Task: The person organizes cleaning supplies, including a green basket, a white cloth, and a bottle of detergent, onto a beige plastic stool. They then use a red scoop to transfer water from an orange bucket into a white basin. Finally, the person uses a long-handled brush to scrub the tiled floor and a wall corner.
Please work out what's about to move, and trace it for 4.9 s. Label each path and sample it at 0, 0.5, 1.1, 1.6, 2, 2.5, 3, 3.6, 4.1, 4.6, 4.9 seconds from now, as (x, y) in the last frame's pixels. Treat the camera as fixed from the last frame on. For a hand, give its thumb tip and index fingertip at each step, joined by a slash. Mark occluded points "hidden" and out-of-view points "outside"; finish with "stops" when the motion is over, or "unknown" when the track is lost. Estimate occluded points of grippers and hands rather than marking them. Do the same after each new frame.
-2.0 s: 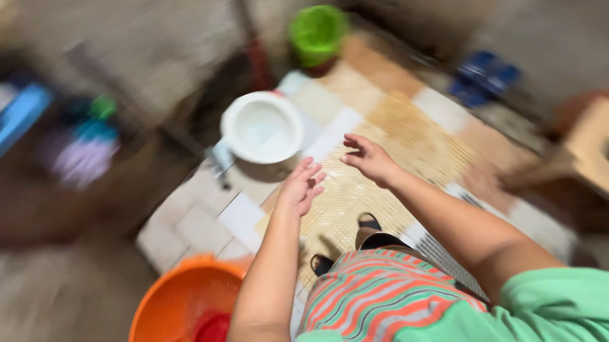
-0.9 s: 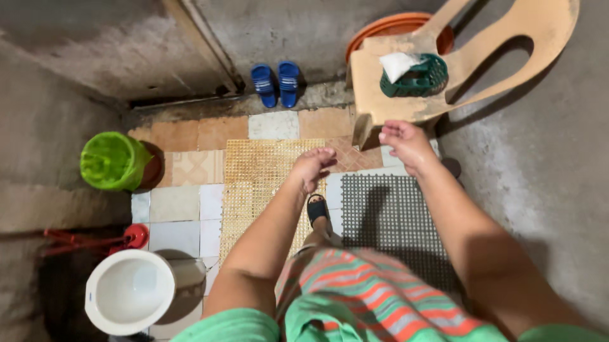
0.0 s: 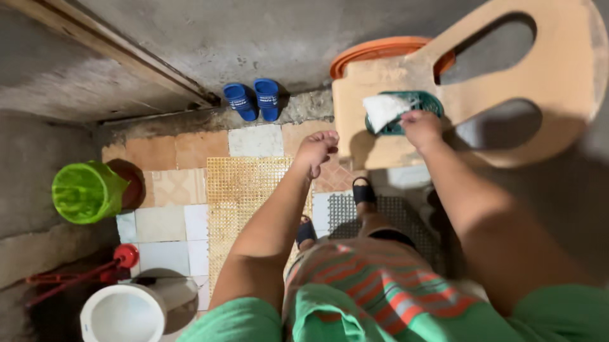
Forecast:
white cloth-like pouch: (383, 110) (382, 113) (383, 117) (390, 104) (389, 95) (355, 111) (308, 134) (336, 129) (346, 153) (340, 157) (329, 177)
green plastic basket: (407, 110) (407, 110) (407, 110) (407, 110) (407, 110) (407, 110) (407, 110) (407, 110) (408, 116) (409, 119) (385, 124)
left hand: (337, 142)/(339, 139) (351, 125)/(351, 125) (340, 143)/(339, 141) (345, 152)/(342, 147) (353, 144)/(351, 142) (366, 123)/(349, 102) (328, 142)/(323, 137) (324, 139)/(322, 137) (336, 162)/(331, 159) (337, 170)/(327, 169) (327, 188)/(319, 189)
right hand: (405, 125)/(405, 123) (400, 112)/(394, 97) (399, 109)/(400, 110) (401, 100)/(401, 100) (399, 88)/(400, 87) (359, 113)/(358, 114) (326, 137)/(326, 135) (359, 106)/(352, 98) (412, 121)/(417, 101) (406, 134)/(410, 124) (381, 134)/(384, 119)

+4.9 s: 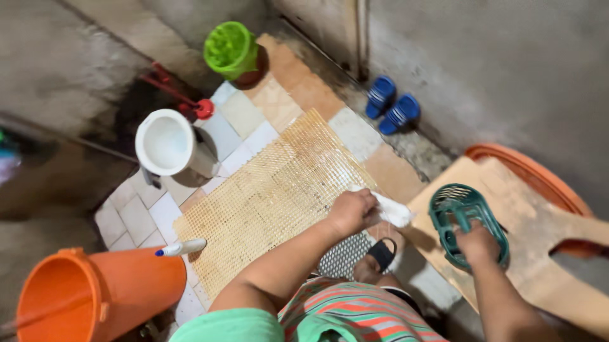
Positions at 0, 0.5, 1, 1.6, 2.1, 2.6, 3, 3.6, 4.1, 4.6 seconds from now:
white cloth-like pouch: (389, 211) (317, 245) (220, 267) (274, 255) (371, 263) (387, 253) (372, 241) (432, 214) (424, 208) (429, 214)
green plastic basket: (466, 226) (325, 177) (200, 222) (269, 209) (373, 223) (386, 211) (371, 203) (432, 185) (421, 180) (428, 186)
round orange lid: (531, 176) (531, 176) (531, 176) (531, 176) (531, 176) (531, 176) (531, 176) (526, 172) (502, 179) (506, 193)
left hand: (377, 216)/(371, 209) (297, 239)/(299, 234) (213, 261)/(214, 253) (270, 240)/(271, 234) (360, 253)/(359, 247) (370, 243)/(369, 237) (355, 228)/(357, 224) (412, 208)/(412, 205) (406, 203)/(405, 202) (414, 206)/(410, 207)
right hand: (455, 230)/(471, 222) (329, 193)/(328, 178) (220, 238)/(221, 225) (275, 244)/(275, 229) (473, 287)/(474, 288) (466, 242)/(463, 245) (482, 240)/(501, 233) (543, 194)/(554, 182) (523, 195)/(521, 187) (553, 202)/(553, 197)

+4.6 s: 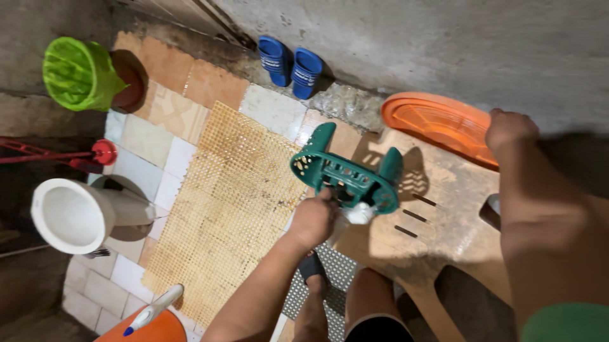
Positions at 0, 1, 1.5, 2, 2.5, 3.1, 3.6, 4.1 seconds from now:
white cloth-like pouch: (356, 216) (296, 282) outside outside outside outside outside outside
green plastic basket: (345, 177) (277, 236) (231, 303) (240, 328) outside outside outside outside
beige plastic chair: (457, 223) (457, 223) (457, 223) (470, 252) (422, 257) (331, 287) (144, 316) (21, 340)
round orange lid: (447, 128) (463, 125) (463, 125) (463, 125) (463, 125) (463, 125) (463, 125) hidden
left hand: (335, 213)/(332, 214) (271, 284)/(271, 276) outside/(231, 332) outside outside outside outside outside
right hand: (498, 125)/(497, 117) (385, 238)/(407, 219) (418, 298)/(425, 296) outside/(498, 338) outside (325, 334)/(340, 323) outside outside

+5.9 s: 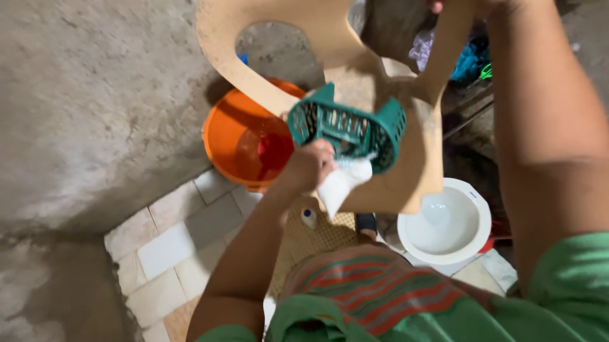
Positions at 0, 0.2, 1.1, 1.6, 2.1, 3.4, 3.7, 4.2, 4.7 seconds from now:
white cloth-like pouch: (341, 182) (349, 150) (367, 126) (373, 126) (373, 125) (351, 124) (356, 108) (348, 109) (342, 105)
green plastic basket: (346, 130) (347, 99) (356, 91) (363, 95) (362, 94) (352, 91) (353, 76) (354, 82) (348, 82)
beige plastic chair: hidden (366, 51) (368, 54) (363, 71) (351, 71) (351, 71) (351, 71) (353, 78) (351, 73)
left hand: (335, 166)/(327, 164) (341, 137)/(335, 133) (357, 117)/(352, 115) (364, 119)/(360, 120) (362, 120)/(359, 118) (344, 114)/(342, 114) (347, 100)/(345, 100) (344, 99)/(343, 99) (338, 98)/(336, 98)

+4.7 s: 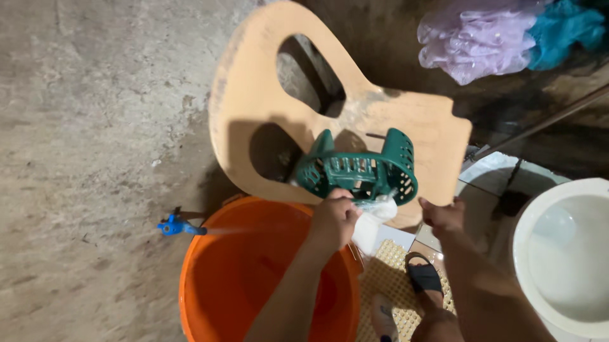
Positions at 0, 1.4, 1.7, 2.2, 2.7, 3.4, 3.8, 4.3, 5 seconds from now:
white cloth-like pouch: (371, 221) (359, 232) (368, 231) (386, 286) outside outside outside (344, 221) (312, 178)
green plastic basket: (357, 174) (345, 186) (349, 183) (368, 197) (463, 282) (549, 330) (422, 235) (388, 159) (338, 132)
beige plastic chair: (343, 128) (328, 114) stops
left hand: (358, 211)/(354, 213) (348, 227)/(341, 228) (353, 224)/(347, 228) (365, 269)/(358, 265) outside outside outside (327, 217)/(324, 211) (304, 184)/(299, 180)
right hand: (422, 201)/(445, 197) (411, 177)/(427, 178) (413, 196)/(429, 192) (445, 284)/(447, 278) outside/(546, 341) outside (478, 312)/(491, 280) (406, 201)/(396, 203) (357, 160)/(355, 168)

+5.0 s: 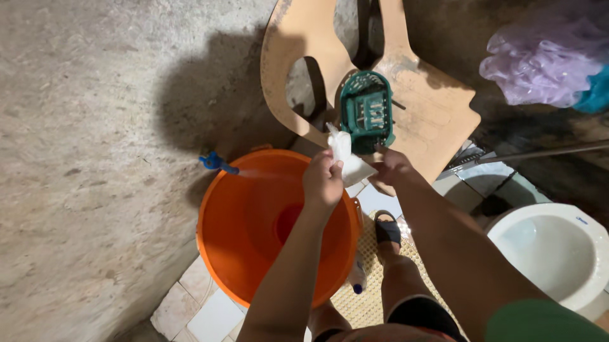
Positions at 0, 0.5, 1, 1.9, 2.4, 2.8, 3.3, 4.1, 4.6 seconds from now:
white cloth-like pouch: (347, 159) (349, 145) (403, 121) (381, 98) (382, 104) (380, 111) stops
green plastic basket: (366, 112) (379, 109) (375, 105) stops
left hand: (339, 162)/(335, 157) (340, 145)/(336, 141) (394, 116)/(388, 113) (386, 109)/(382, 109) (386, 114)/(383, 118) (379, 124)/(371, 122) (350, 213)/(350, 214) (383, 324)/(381, 313) (360, 322)/(362, 314)
right hand: (378, 144)/(373, 150) (374, 150)/(377, 143) (420, 146)/(425, 144) (384, 124)/(374, 126) (390, 133)/(393, 129) (392, 138)/(400, 134) (387, 196)/(396, 182) (412, 341)/(424, 322) (362, 325)/(382, 311)

